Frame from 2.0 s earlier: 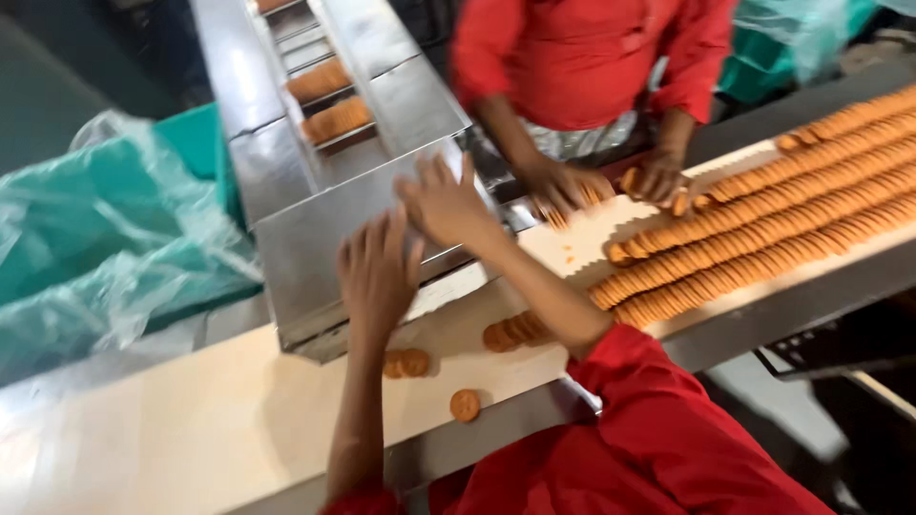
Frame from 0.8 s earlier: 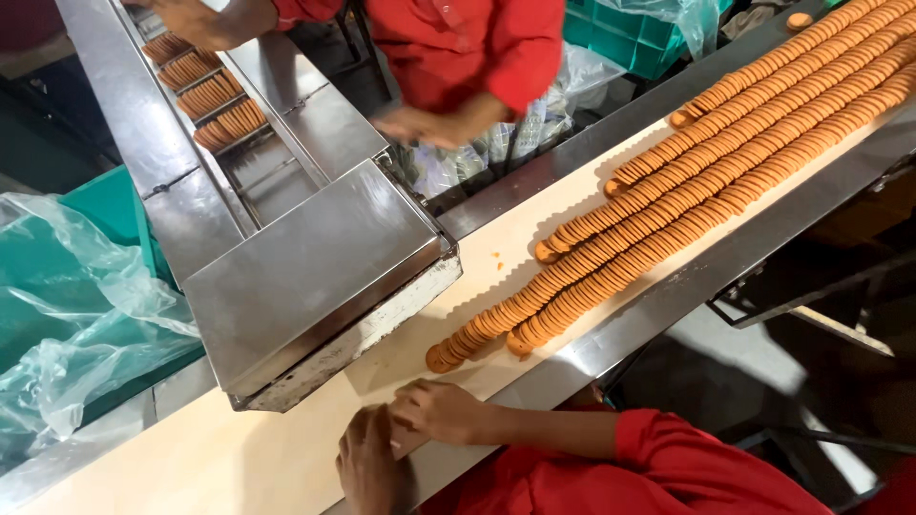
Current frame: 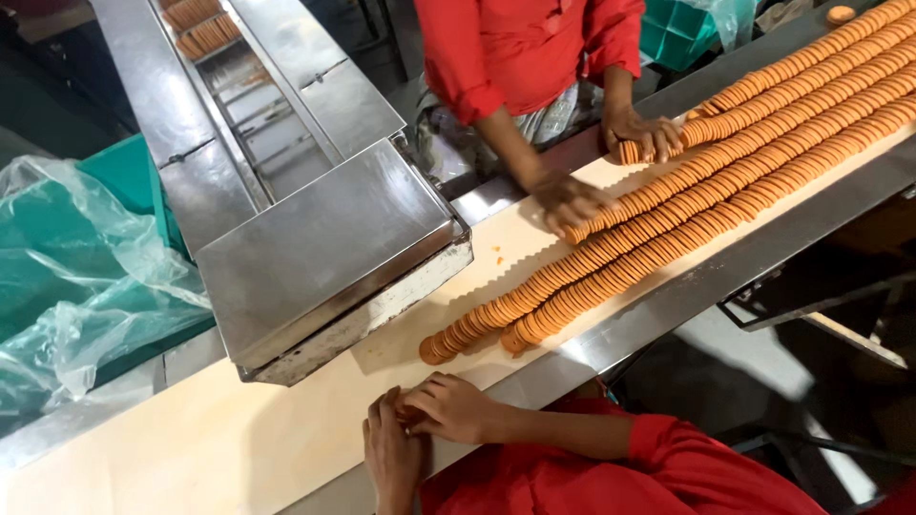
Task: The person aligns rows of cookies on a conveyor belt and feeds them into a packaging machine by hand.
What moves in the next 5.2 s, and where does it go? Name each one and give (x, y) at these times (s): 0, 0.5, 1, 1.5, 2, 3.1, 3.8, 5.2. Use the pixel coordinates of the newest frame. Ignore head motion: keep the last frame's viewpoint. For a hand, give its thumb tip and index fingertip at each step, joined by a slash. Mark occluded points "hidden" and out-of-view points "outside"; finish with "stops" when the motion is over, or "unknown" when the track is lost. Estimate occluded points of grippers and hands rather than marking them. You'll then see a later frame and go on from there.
small bunch of cookies: (405, 412) (442, 409) (508, 356) hidden hidden hidden hidden hidden
stack of cookies: (532, 328) (532, 328) (532, 328) (477, 359) (412, 393) (260, 189) (253, 186) hidden
stack of cookies: (575, 299) (575, 299) (553, 300) (525, 338) (481, 364) (232, 158) (232, 158) hidden
stack of cookies: (455, 338) (455, 338) (455, 338) (455, 338) (455, 338) (455, 338) (455, 338) (190, 333)
stack of cookies: (508, 306) (508, 306) (508, 306) (508, 306) (508, 306) (508, 306) (438, 351) (299, 236)
left hand: (411, 425)/(394, 388) (460, 415)/(436, 390) (523, 373)/(502, 337) (499, 395)/(481, 359) (486, 376)/(467, 347) (306, 187)/(285, 172) (380, 409)/(323, 385) (293, 305)/(261, 279)
right hand: (416, 433)/(408, 402) (511, 362)/(500, 344) (582, 324)/(563, 302) (562, 363)/(543, 326) (513, 373)/(487, 337) (331, 247)/(326, 216) (452, 344)/(428, 321) (313, 265)/(292, 225)

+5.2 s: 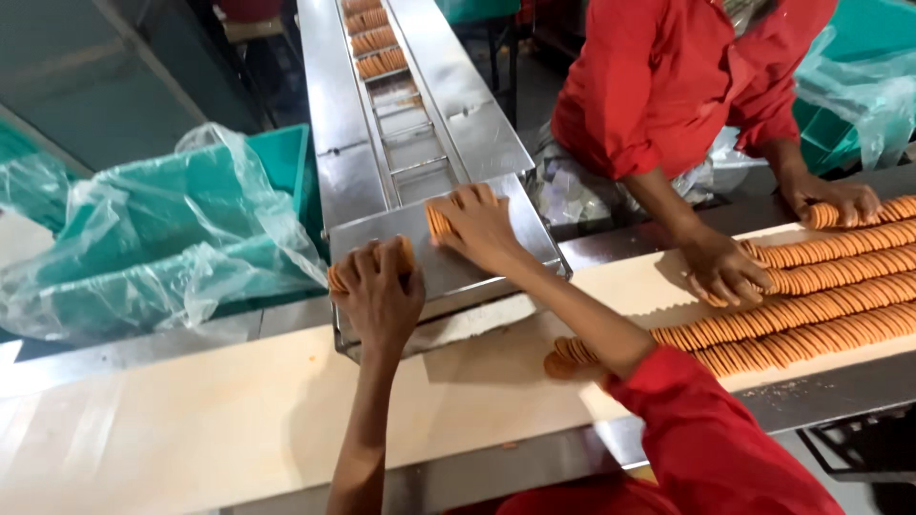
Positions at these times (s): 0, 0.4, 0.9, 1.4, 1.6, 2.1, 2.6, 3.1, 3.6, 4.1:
stack of cookies: (372, 267) (373, 233) (436, 154) (451, 96) (451, 96) hidden hidden hidden hidden hidden
stack of cookies: (461, 213) (427, 161) (486, 67) (486, 67) (486, 67) hidden hidden hidden hidden hidden
stack of cookies: hidden hidden hidden (657, 309) (657, 309) (625, 343) (591, 352) (595, 362) (397, 294) (359, 240)
stack of cookies: hidden hidden hidden (709, 304) (709, 304) (697, 332) (660, 349) (685, 357) (675, 326) (433, 160)
left hand: (417, 276)/(400, 244) (406, 245)/(389, 217) (450, 176)/(434, 150) (447, 213)/(441, 187) (498, 281)/(495, 257) (606, 385)/(588, 354) (624, 390)/(606, 349) (618, 395)/(617, 366) (430, 303)/(420, 274) (404, 248)/(378, 213)
right hand: (437, 246)/(431, 205) (407, 167)/(406, 137) (462, 218)/(453, 175) (467, 277)/(459, 245) (516, 413)/(490, 391) (734, 361)/(721, 327) (689, 375)/(667, 342) (655, 395)/(658, 359) (641, 353)/(647, 321) (412, 188)/(399, 167)

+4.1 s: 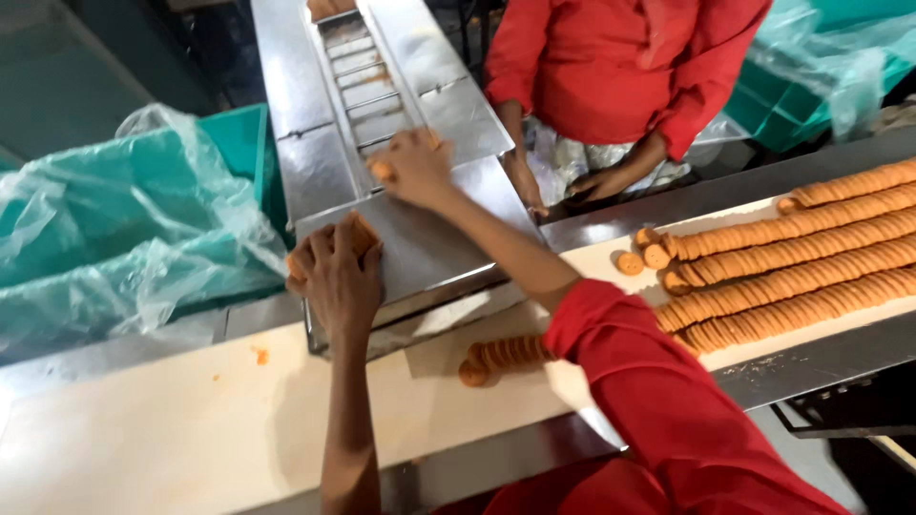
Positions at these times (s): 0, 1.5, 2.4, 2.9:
stack of cookies: (329, 248) (390, 131) hidden hidden
stack of cookies: (405, 159) (362, 64) hidden hidden
stack of cookies: (504, 353) (504, 353) (479, 346) (449, 374)
stack of cookies: (609, 311) (609, 311) (550, 340) (532, 356)
left hand: (379, 251)/(350, 216) (415, 174)/(373, 128) (463, 361)/(458, 327) (478, 385)/(470, 348)
right hand: (386, 188)/(371, 166) (429, 210)/(432, 183) (573, 350)/(554, 321) (511, 381)/(503, 342)

